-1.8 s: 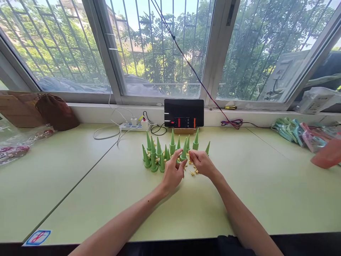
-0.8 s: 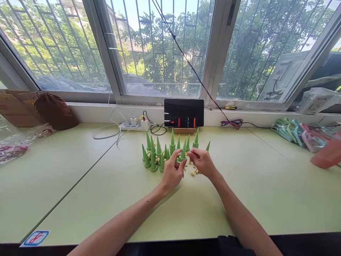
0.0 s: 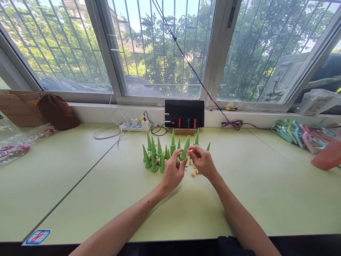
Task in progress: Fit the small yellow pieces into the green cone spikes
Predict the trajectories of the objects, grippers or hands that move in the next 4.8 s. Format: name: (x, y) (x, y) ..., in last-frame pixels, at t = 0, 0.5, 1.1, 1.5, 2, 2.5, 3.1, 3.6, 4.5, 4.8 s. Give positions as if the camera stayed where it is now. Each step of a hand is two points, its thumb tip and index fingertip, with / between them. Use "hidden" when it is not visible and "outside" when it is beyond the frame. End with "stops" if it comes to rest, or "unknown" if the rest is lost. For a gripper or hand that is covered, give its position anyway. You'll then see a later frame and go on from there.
right hand: (189, 152)/(188, 152) (188, 153)/(185, 150) (188, 154)/(187, 158) (189, 153)/(191, 162) (188, 153)/(188, 157) (187, 155)/(185, 152) (188, 154)/(185, 154) (190, 153)/(191, 160) (190, 152)/(194, 160) (189, 153)/(188, 153)

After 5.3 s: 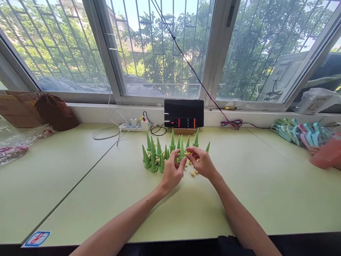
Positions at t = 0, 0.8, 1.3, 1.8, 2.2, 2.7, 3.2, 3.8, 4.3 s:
right hand: (187, 155)/(185, 152) (187, 155)/(185, 152) (187, 155)/(185, 152) (187, 155)/(186, 153) (187, 155)/(186, 154) (188, 155)/(186, 158) (188, 155)/(186, 158) (188, 155)/(186, 158) (189, 154)/(192, 162)

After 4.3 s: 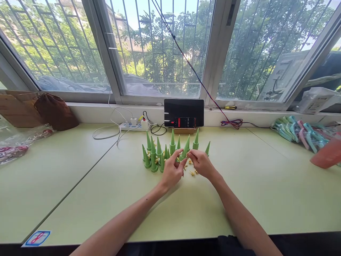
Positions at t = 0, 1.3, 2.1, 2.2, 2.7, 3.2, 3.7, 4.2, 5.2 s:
right hand: (189, 153)/(192, 161) (186, 156)/(185, 153) (187, 155)/(184, 152) (187, 155)/(184, 153) (187, 154)/(185, 153) (189, 152)/(194, 161) (190, 151)/(196, 161) (190, 151)/(196, 160) (190, 151)/(192, 159)

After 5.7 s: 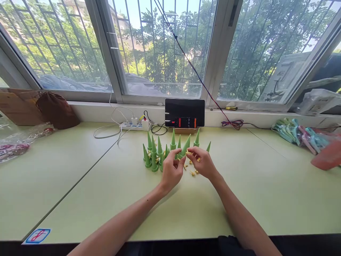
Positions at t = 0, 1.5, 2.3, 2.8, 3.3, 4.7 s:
right hand: (188, 154)/(186, 152) (189, 152)/(192, 162) (189, 152)/(192, 161) (189, 152)/(192, 161) (186, 155)/(184, 151) (189, 152)/(189, 157)

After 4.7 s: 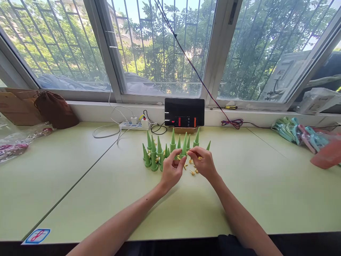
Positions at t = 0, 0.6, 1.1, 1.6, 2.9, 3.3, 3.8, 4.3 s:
left hand: (187, 157)/(184, 153) (188, 157)/(186, 154) (189, 159)/(191, 154) (190, 161)/(191, 159) (190, 161)/(190, 159) (190, 161)/(190, 159) (190, 161)/(190, 159) (189, 160)/(187, 150)
right hand: (189, 152)/(189, 156) (189, 151)/(193, 160) (189, 157)/(194, 162) (190, 160)/(196, 164) (189, 159)/(196, 164) (189, 159)/(195, 164) (189, 159)/(195, 164) (190, 152)/(194, 160)

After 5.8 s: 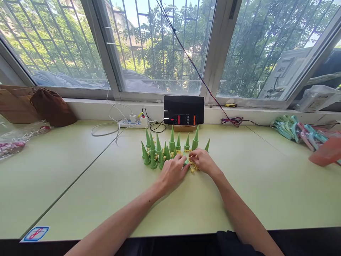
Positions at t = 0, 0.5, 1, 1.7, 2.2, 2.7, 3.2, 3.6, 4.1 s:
left hand: (188, 164)/(185, 165) (188, 163)/(186, 164) (185, 161)/(187, 160) (183, 160)/(187, 155) (183, 160)/(187, 156) (183, 160)/(187, 158) (186, 162)/(186, 160) (188, 164)/(189, 160) (188, 164)/(189, 163)
right hand: (191, 157)/(188, 158) (192, 151)/(191, 155) (189, 152)/(189, 155) (187, 153)/(183, 156) (185, 155)/(183, 154) (184, 155)/(183, 154) (188, 153)/(186, 152) (190, 150)/(189, 152) (191, 149)/(189, 151)

